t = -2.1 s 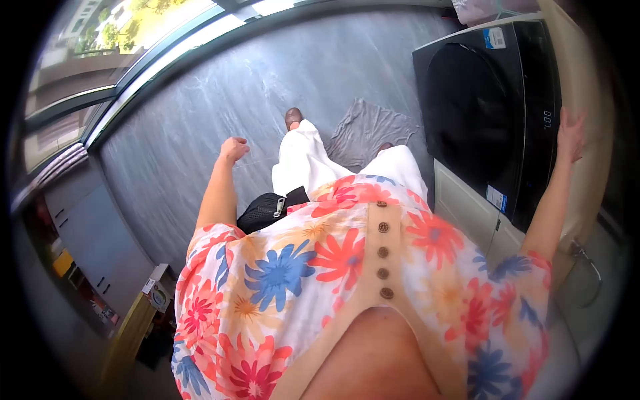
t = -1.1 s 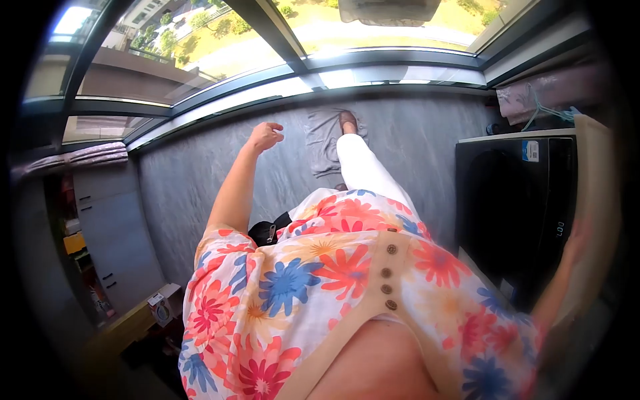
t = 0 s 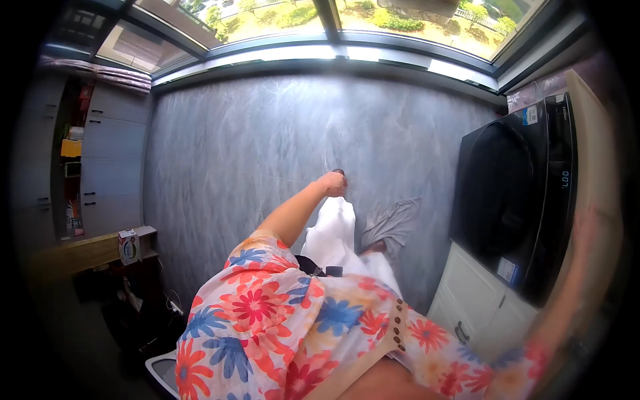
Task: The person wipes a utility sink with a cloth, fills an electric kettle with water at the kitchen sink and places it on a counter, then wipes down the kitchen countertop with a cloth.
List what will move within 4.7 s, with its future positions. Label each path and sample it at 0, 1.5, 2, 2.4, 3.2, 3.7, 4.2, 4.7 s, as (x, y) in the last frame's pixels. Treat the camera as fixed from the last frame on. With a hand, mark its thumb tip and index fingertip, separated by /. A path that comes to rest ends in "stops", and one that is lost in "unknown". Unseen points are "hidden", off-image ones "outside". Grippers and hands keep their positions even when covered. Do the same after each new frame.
left hand: (342, 193)/(343, 188) (327, 187)/(332, 180) (315, 207)/(321, 201) (299, 201)/(304, 193) (326, 195)/(327, 187) (342, 110)/(344, 106) (384, 88)/(385, 86) (434, 144)/(435, 140)
right hand: (582, 203)/(593, 200) (577, 226)/(588, 224) (580, 224)/(592, 221) (578, 222)/(589, 219) (578, 221)/(590, 221) (577, 233)/(588, 233) (574, 237)/(585, 238) (580, 228)/(593, 228)

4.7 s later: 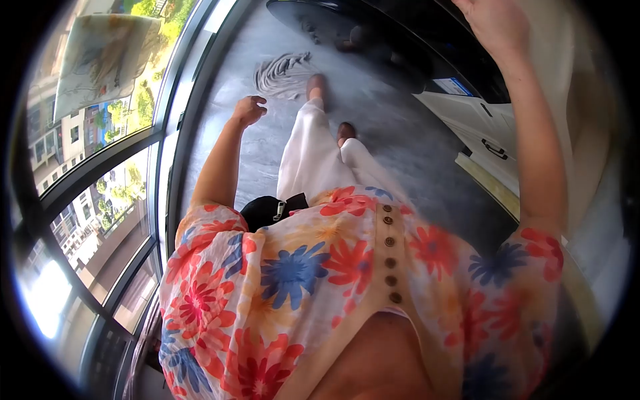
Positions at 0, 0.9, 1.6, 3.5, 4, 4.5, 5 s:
gray cloth: (283, 75) (283, 75) (283, 75) (283, 75) (324, 144) (353, 164) (380, 204)
left hand: (265, 112)/(264, 104) (256, 175)/(256, 168) (263, 193)/(262, 185) (332, 172)/(329, 164) (347, 148)/(340, 150) (376, 173)/(375, 168) (396, 202)/(394, 200)

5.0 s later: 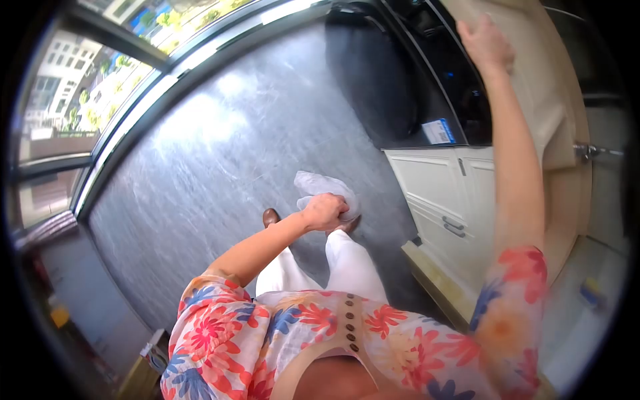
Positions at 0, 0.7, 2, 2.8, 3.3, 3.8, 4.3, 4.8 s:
gray cloth: (328, 190) (525, 124) (543, 84) (546, 60) (555, 81) outside (466, 10) (554, 87)
left hand: (339, 218)/(338, 216) (574, 208)/(578, 181) (529, 63)/(516, 51) (506, 56)/(508, 50) (507, 56)/(510, 50) (507, 58)/(511, 51) (510, 53)/(516, 51) (506, 52)/(508, 53)
right hand: (462, 23)/(485, 22) (469, 41)/(479, 25) (566, 124)/(570, 112) (556, 71)/(562, 62) (559, 84)/(565, 77) outside (513, 42)/(505, 17) (572, 107)/(576, 100)

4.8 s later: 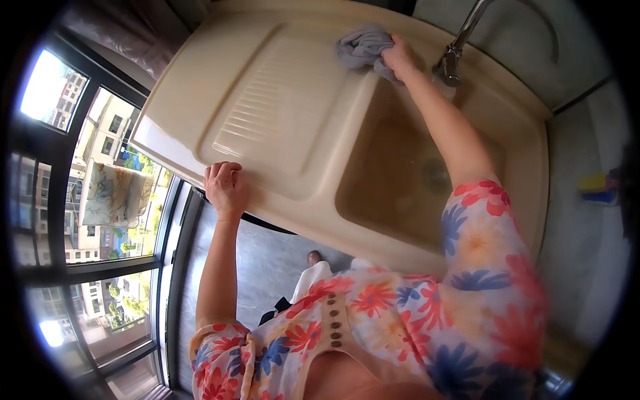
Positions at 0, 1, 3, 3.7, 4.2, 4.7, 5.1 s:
gray cloth: (366, 49) (370, 160) (334, 55) stops
right hand: (386, 52)/(385, 36) (429, 145)/(410, 125) (498, 130)/(492, 121) (508, 267)/(507, 265) (511, 268)/(510, 264) unknown

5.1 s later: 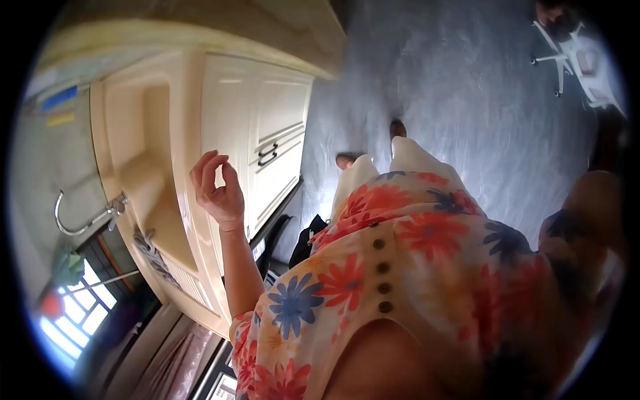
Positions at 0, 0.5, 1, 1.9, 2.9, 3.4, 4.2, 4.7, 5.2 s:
left hand: (223, 166)/(224, 159) (365, 13)/(372, 8) outside unknown

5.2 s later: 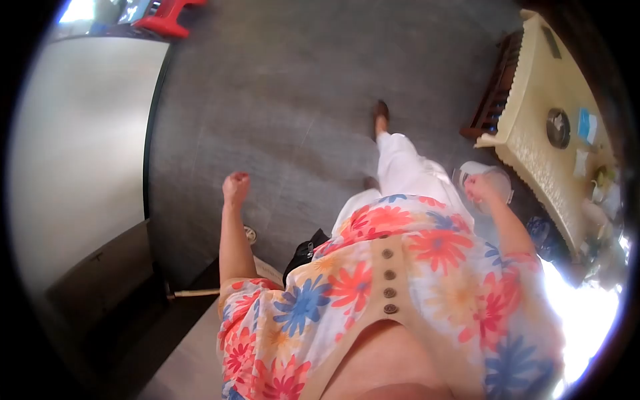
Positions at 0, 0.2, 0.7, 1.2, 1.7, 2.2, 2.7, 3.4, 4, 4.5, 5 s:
left hand: (248, 181)/(248, 180) (240, 126)/(241, 125) (187, 79)/(187, 79) outside outside outside outside unknown
right hand: (466, 184)/(466, 187) (455, 132)/(456, 137) outside outside outside outside unknown

